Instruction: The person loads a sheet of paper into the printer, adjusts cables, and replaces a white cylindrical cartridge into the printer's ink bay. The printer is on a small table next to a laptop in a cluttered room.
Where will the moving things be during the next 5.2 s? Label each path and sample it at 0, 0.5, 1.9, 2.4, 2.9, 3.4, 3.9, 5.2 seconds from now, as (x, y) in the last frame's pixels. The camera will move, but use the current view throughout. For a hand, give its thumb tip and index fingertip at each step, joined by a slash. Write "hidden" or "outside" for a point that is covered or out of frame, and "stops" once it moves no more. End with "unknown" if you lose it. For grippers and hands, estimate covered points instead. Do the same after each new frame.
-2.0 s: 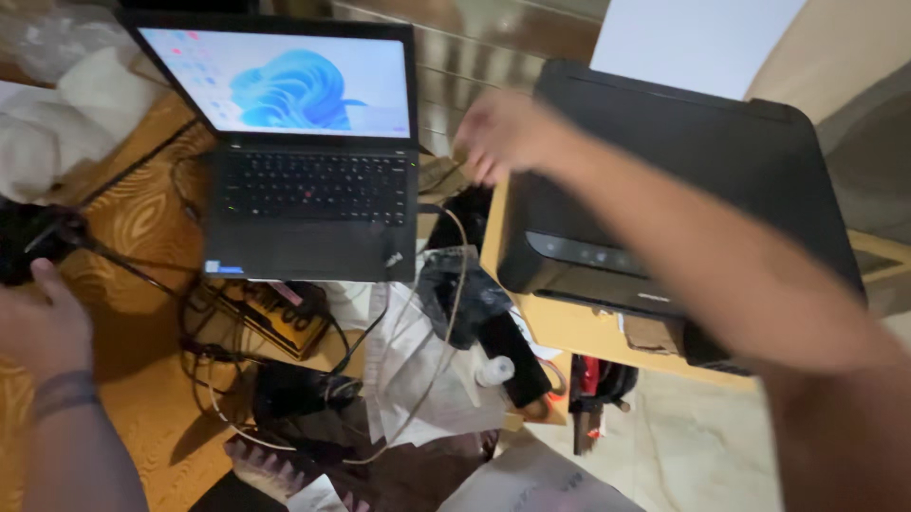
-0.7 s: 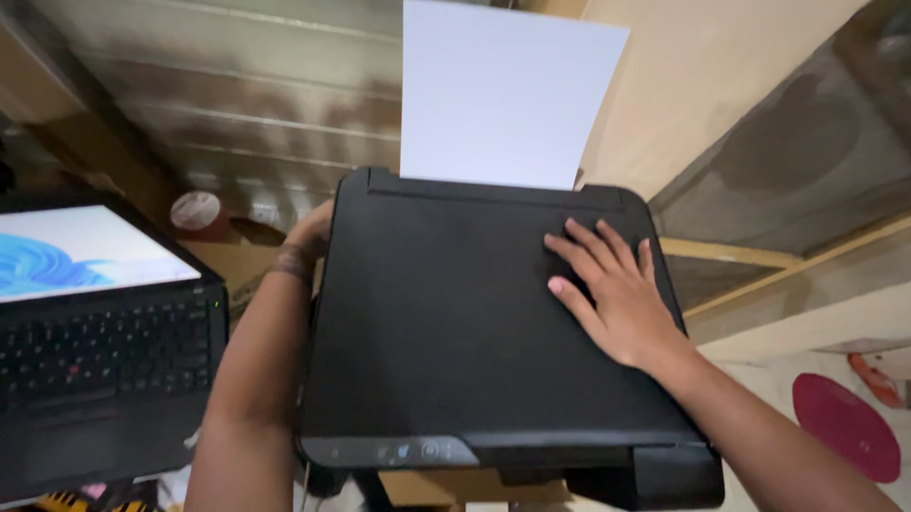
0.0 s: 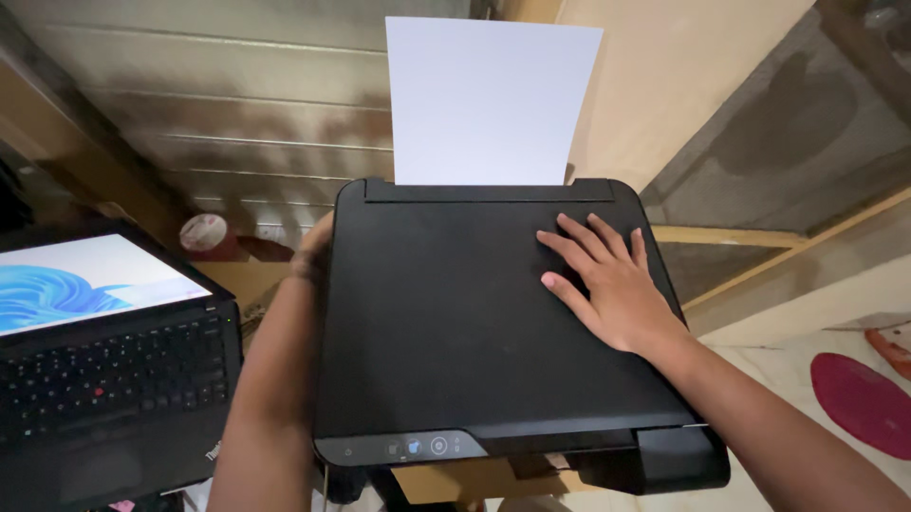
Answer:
left hand: (366, 204)/(379, 212) (371, 203)/(383, 208) (353, 213)/(368, 221) (358, 195)/(372, 196) (337, 203)/(350, 194) (315, 207)/(309, 205) (328, 213)/(327, 217) (363, 217)/(367, 221)

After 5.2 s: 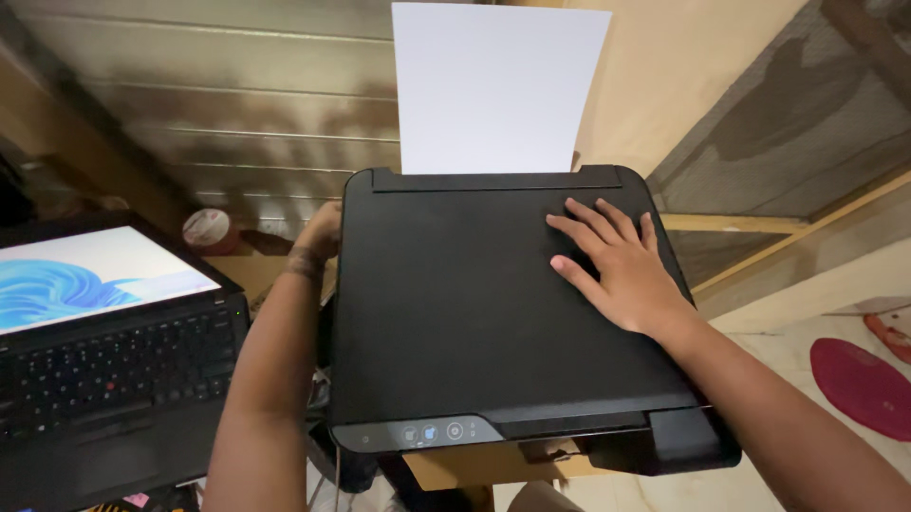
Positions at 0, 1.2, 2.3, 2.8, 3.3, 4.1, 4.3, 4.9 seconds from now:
black printer power cord: hidden hidden hidden hidden hidden outside outside (270, 509)
left hand: (365, 210)/(368, 215) (370, 219)/(377, 220) (363, 208)/(372, 209) (368, 204)/(381, 204) (340, 194)/(362, 190) outside outside outside
right hand: (557, 266)/(555, 221) (398, 479)/(315, 410) (389, 488)/(323, 407) (396, 487)/(331, 413) (399, 483)/(331, 408) (375, 415)/(313, 348) (333, 442)/(291, 388) (298, 447)/(317, 435)

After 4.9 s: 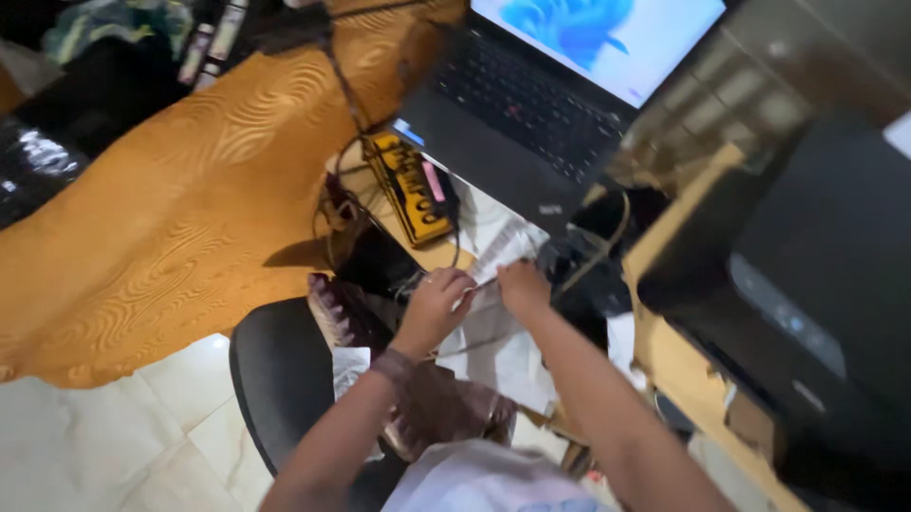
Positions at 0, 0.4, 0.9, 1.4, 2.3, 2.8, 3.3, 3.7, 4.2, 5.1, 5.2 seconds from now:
black printer power cord: (484, 283) (477, 263) (313, 38) (311, 34) (304, 28) (324, 68) (350, 121) (378, 177) stops
black power strip: (289, 28) (289, 28) (307, 29) (303, 32) (297, 24) (304, 16) (304, 16) (304, 16) (304, 16) hidden hidden
left hand: (467, 295)/(468, 282) (230, 38)/(213, 26) (260, 12)/outside (275, 29)/(288, 32) (279, 37)/(293, 32) (246, 23)/(252, 23) unknown
right hand: (501, 269)/(513, 275) (486, 250)/(496, 250) (322, 60)/(338, 70) (316, 58)/(336, 70) (310, 55)/(329, 66) (364, 187)/(371, 159) (675, 346)/(727, 274) (669, 346)/(732, 270) (684, 347)/(724, 269) (602, 506)/(609, 507) outside

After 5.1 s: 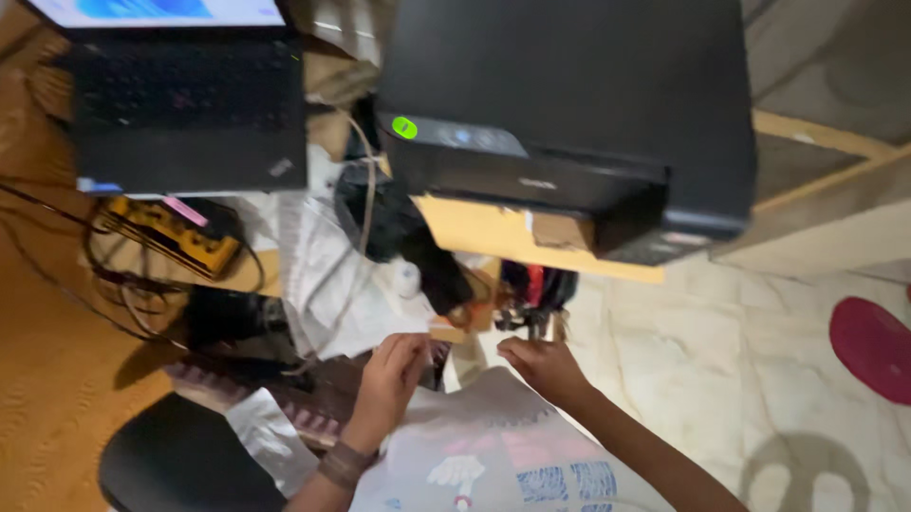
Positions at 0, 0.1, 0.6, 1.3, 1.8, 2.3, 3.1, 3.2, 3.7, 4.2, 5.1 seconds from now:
white Epson ink bottle with cyan label: (406, 279) (406, 279) (406, 279) (396, 277) (543, 286) (554, 301) (547, 263) (597, 366) (608, 353) (780, 295) (631, 284)
left hand: (423, 358)/(425, 340) (459, 367)/(458, 354) (453, 328)/(439, 325) (415, 279)/(393, 269) (518, 255)/(569, 270) (527, 255)/(583, 265) (564, 288)/(591, 308) (570, 272)/(615, 307) (603, 352)/(608, 297) (493, 296)/(496, 247) (242, 217)/(217, 193)
right hand: (502, 356)/(508, 352) (516, 367)/(531, 369) (605, 400)/(600, 398) (728, 283)/(727, 278) (658, 307)/(655, 303) (598, 345)/(595, 343) (641, 336)/(639, 334) (642, 336)/(641, 336) (616, 387)/(682, 306) (630, 338)/(690, 288) (629, 281)/(686, 247)

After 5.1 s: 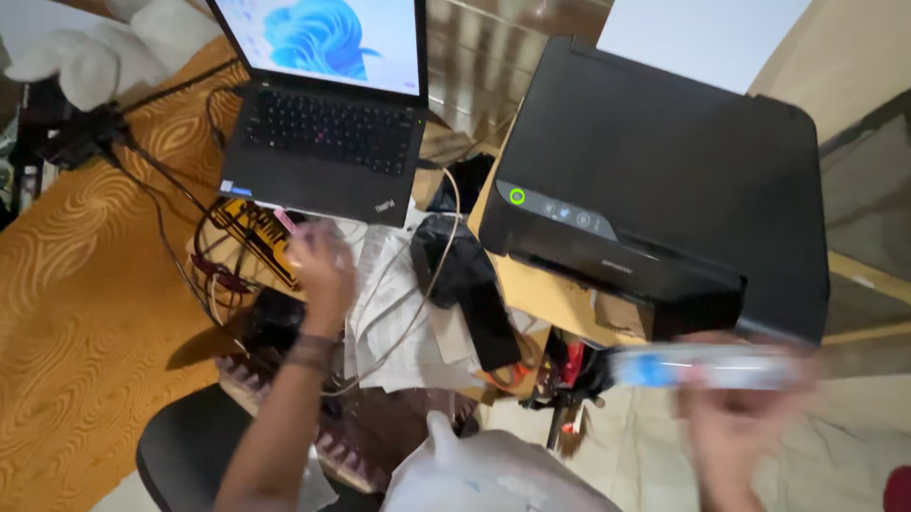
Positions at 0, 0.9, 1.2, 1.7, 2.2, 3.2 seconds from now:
white Epson ink bottle with cyan label: (700, 367) (652, 388) (731, 355) (805, 204) (701, 134) (692, 126)
stack of white paper: (693, 40) (693, 40) (693, 40) (693, 40) (693, 40) outside
left hand: (346, 242)/(334, 218) (401, 246)/(383, 220) (446, 266)/(432, 234) (515, 244)/(513, 202) (589, 126)/(590, 74) outside
right hand: (702, 361)/(762, 339) (753, 381)/(772, 340) (686, 362)/(747, 319) (751, 203)/(853, 156) (642, 154)/(697, 84) outside

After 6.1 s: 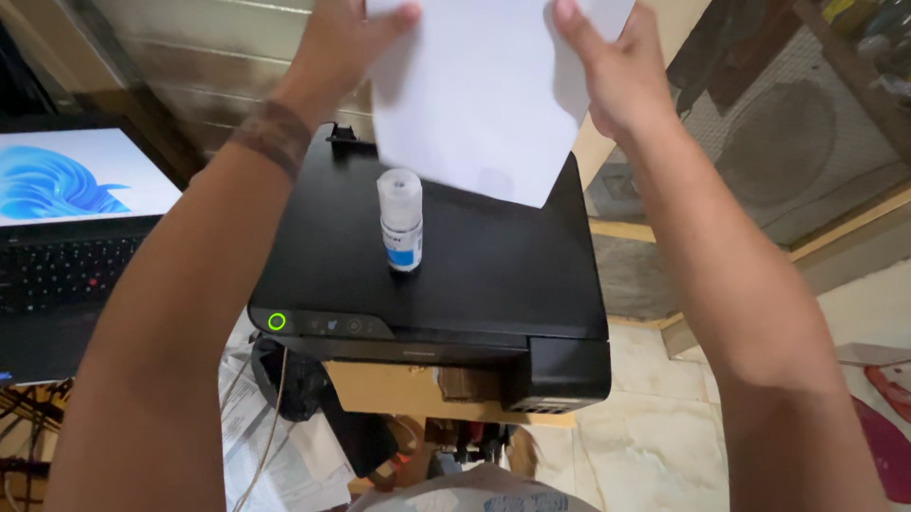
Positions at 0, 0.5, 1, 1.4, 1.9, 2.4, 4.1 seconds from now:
stack of white paper: (481, 88) (464, 93) (447, 97) (446, 102) (446, 93) (450, 66) (441, 83)

